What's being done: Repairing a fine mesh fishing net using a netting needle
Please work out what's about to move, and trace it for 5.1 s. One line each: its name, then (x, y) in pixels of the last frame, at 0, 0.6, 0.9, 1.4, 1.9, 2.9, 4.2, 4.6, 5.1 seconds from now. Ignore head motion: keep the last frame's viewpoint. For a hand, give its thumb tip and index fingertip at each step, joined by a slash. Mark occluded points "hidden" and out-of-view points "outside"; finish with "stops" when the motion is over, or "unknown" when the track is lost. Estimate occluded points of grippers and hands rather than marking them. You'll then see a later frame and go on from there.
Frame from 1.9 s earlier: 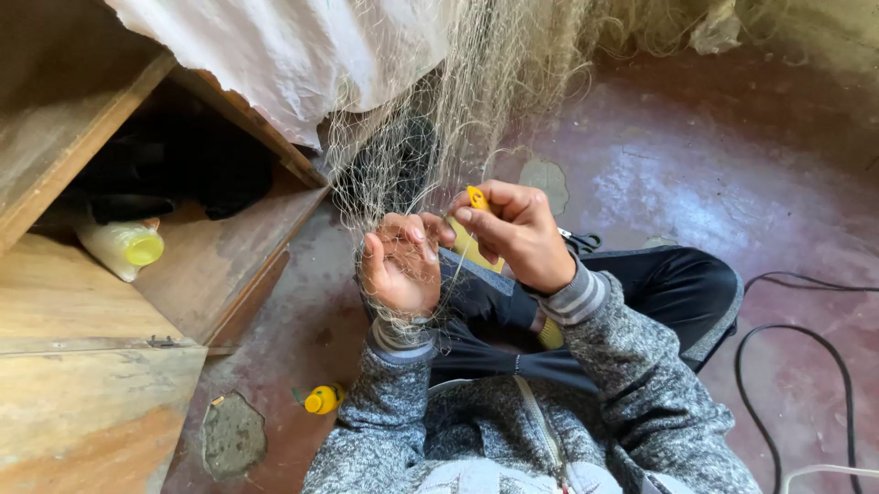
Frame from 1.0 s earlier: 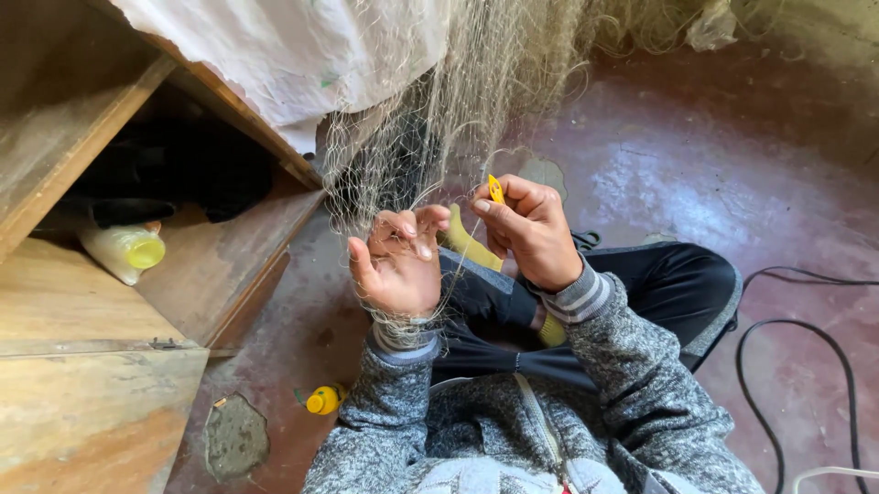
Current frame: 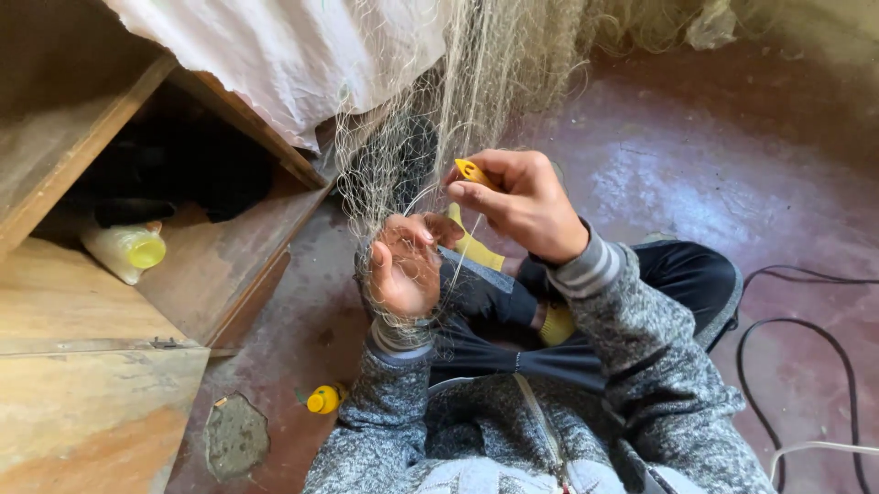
yellow netting needle: (472, 173) (472, 160) (461, 181) (460, 177) (475, 178) (486, 217) (459, 213) (548, 209) (508, 206)
left hand: (375, 242)/(428, 243) (372, 248)/(425, 243) (370, 248)/(420, 243) (369, 244)/(422, 239) (370, 241)/(422, 234) (437, 213)/(443, 212) (434, 211)/(441, 210) (441, 209)/(450, 211) (445, 208)/(452, 213)
right hand: (451, 193)/(450, 185) (450, 176)/(465, 192) (452, 197)/(459, 202) (450, 194)/(457, 202) (470, 185)/(457, 171) (519, 196)/(494, 194) (468, 208)/(458, 199) (546, 207)/(535, 220) (501, 199)/(484, 195)

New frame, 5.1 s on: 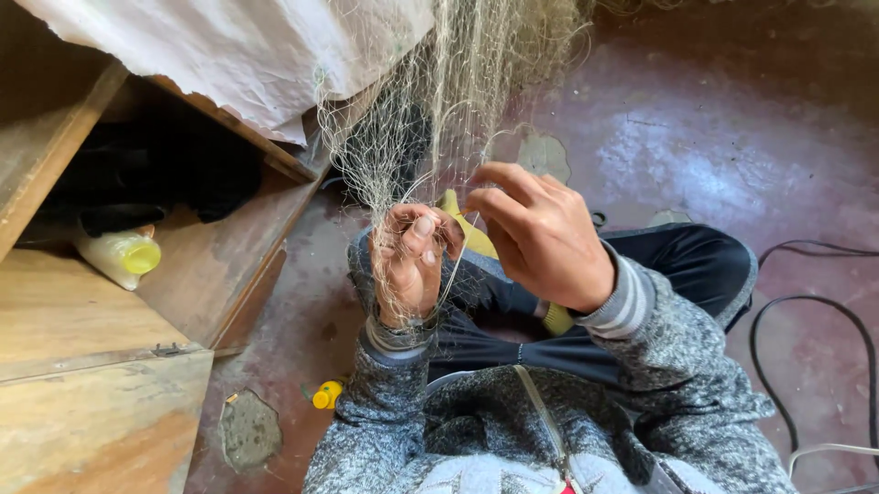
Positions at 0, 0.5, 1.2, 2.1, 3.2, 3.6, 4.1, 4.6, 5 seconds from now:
yellow netting needle: (497, 224) (466, 213) (462, 216) (453, 235) (508, 252) (479, 286) (488, 290) (505, 275) (538, 375)
fine mesh fishing net: (433, 103) (428, 104) (426, 103) (438, 99) (437, 99) (458, 89) (471, 80) (469, 74) (436, 71)
left hand: (427, 221)/(436, 225) (427, 225)/(436, 225) (429, 227)/(438, 227) (430, 219)/(438, 217) (411, 218)/(414, 201) (461, 192)/(466, 166) (474, 177)/(481, 190) (454, 174)/(468, 180) (344, 197)/(409, 236)
right hand: (489, 208)/(470, 205) (482, 212)/(470, 215) (479, 217)/(466, 219) (467, 230)/(461, 224) (497, 264)/(476, 265) (482, 290)/(461, 288) (492, 285)/(470, 293) (495, 280)/(485, 261) (541, 346)/(510, 325)

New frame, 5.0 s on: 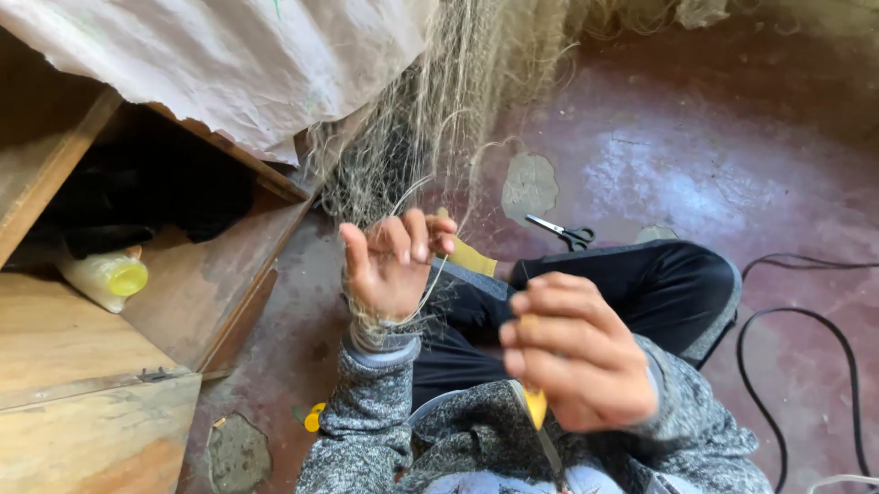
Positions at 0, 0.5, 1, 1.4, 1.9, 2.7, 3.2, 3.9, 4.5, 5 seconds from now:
yellow netting needle: (534, 401) (599, 422) (607, 444) stops
fine mesh fishing net: (433, 110) (405, 87) (414, 87) (407, 90) (411, 96) (411, 116) (414, 113) (417, 104) (479, 107) (490, 124)
black-handled scissors: (563, 232) (563, 232) (540, 230) (532, 243) (483, 286) (465, 222) (466, 220) (540, 214) (559, 216) (559, 216)
left hand: (343, 229)/(407, 266) (346, 206)/(398, 234) (331, 171)/(378, 198) (337, 185)/(385, 211) (345, 189)/(392, 213) (366, 215)/(412, 236) (370, 219)/(414, 238) (322, 219)/(369, 227) (351, 234)/(370, 204) (330, 236)/(369, 203)
right hand: (539, 379)/(509, 358) (619, 339)/(600, 328) (547, 241)/(557, 230) (524, 226)/(518, 225) (516, 315)/(477, 263) (485, 260)/(474, 221) (490, 258)/(477, 223) (540, 244)/(541, 225) (606, 180)/(567, 159) (629, 199)/(610, 199)

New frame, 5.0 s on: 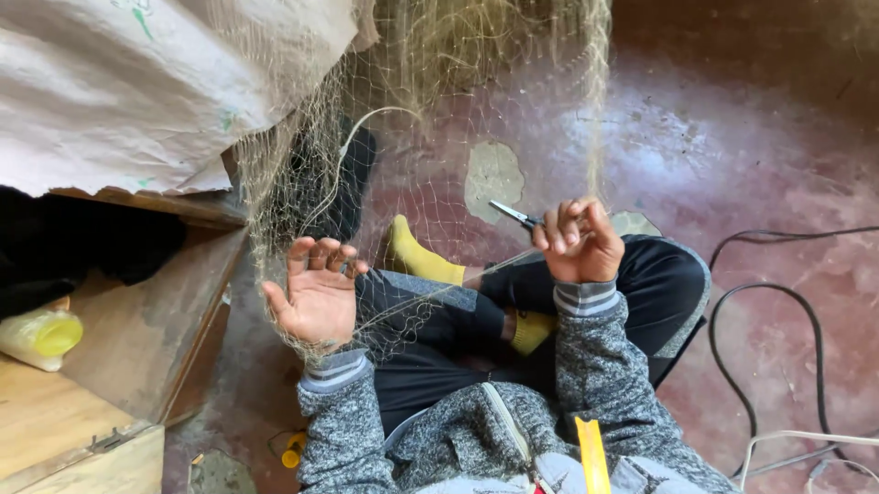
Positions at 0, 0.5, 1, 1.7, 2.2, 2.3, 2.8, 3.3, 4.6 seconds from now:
fine mesh fishing net: (433, 137) (408, 135) (440, 130) (440, 142) (442, 143) (442, 143) (443, 143) (489, 71) (464, 97)
left hand: (263, 286)/(305, 240) (270, 319)/(341, 235) (285, 276)/(235, 224) (292, 284)/(241, 234) (298, 287)/(235, 241) (300, 287)/(236, 241) (303, 280)/(243, 232) (296, 264)/(265, 227) (351, 250)/(377, 248)
right hand: (596, 209)/(576, 211) (516, 221)/(499, 209) (641, 197)/(628, 209) (646, 199)/(632, 213) (647, 199)/(630, 213) (647, 199)/(631, 213) (644, 199)/(627, 213) (543, 216)/(535, 174) (616, 148)/(599, 138)

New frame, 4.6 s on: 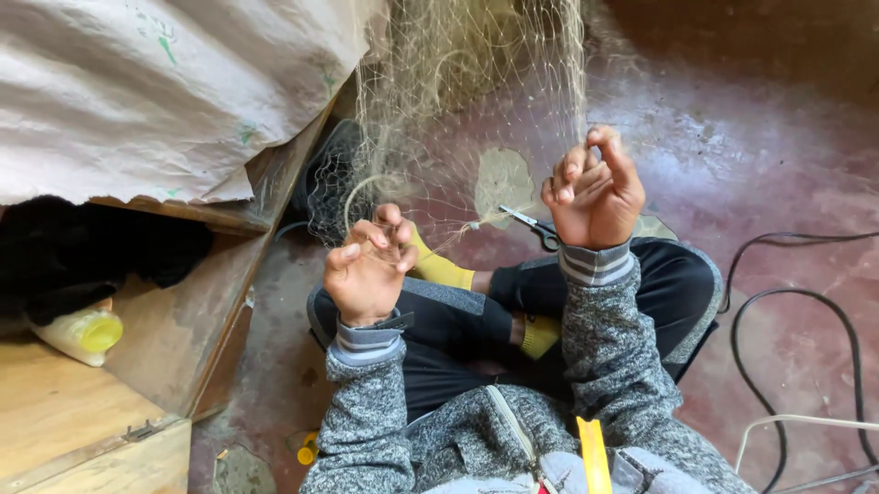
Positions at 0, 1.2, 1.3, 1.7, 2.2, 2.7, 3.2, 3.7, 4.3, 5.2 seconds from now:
fine mesh fishing net: (460, 103) (471, 111) (470, 110) (471, 107) (467, 107) (470, 87) (468, 95) (440, 121) (474, 120) (449, 71)
left hand: (355, 250)/(380, 248) (297, 256)/(318, 252) (293, 257)/(315, 253) (264, 261)/(293, 260) (266, 265)/(296, 261) (258, 257)/(283, 243) (369, 246)/(421, 241) (347, 286)/(381, 275) (296, 285)/(313, 257) (366, 191)/(373, 203)
right hand: (615, 148)/(596, 139) (648, 136)/(637, 126) (655, 138)/(644, 126) (709, 142)/(676, 133) (706, 142)/(673, 136) (695, 169)/(657, 126) (469, 266)/(442, 221) (435, 239)/(415, 194) (676, 144)/(592, 145) (547, 150)/(529, 161)

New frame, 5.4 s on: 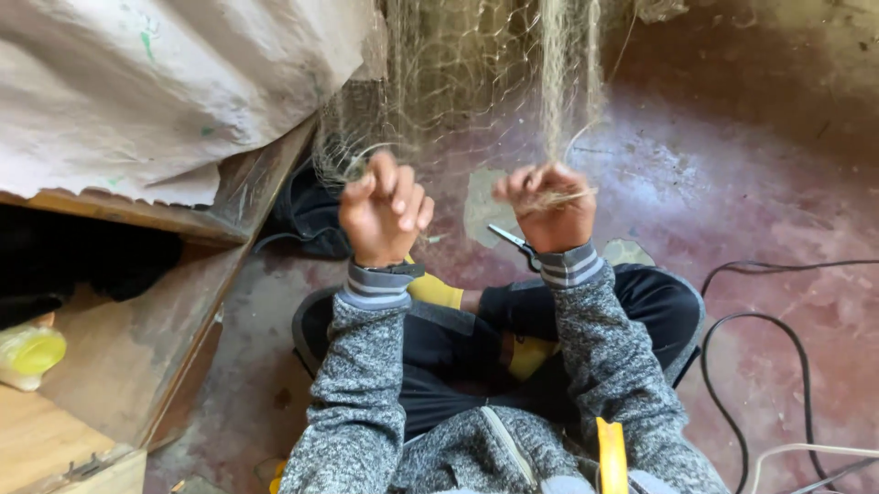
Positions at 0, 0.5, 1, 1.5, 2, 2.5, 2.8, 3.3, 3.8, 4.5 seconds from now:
fine mesh fishing net: (467, 82) (473, 48) (473, 27) (460, 20) (458, 17) (451, 16) (466, 19) (424, 10) (421, 24) (421, 22)
left hand: (369, 177)/(385, 193) (399, 148)/(414, 152) (386, 154)/(397, 171) (406, 149)/(403, 111) (378, 144)/(393, 153) (384, 151)/(397, 162) (394, 153)/(405, 161) (416, 156)/(429, 167) (418, 162)/(428, 168) (411, 158)/(418, 167)
right hand: (561, 166)/(538, 190) (524, 152)/(507, 151) (534, 153)/(516, 154) (524, 153)/(507, 155) (532, 149)/(516, 149) (512, 156)/(496, 157) (608, 160)/(589, 197) (517, 141)/(530, 117) (439, 135)/(436, 129) (529, 359)/(542, 358)

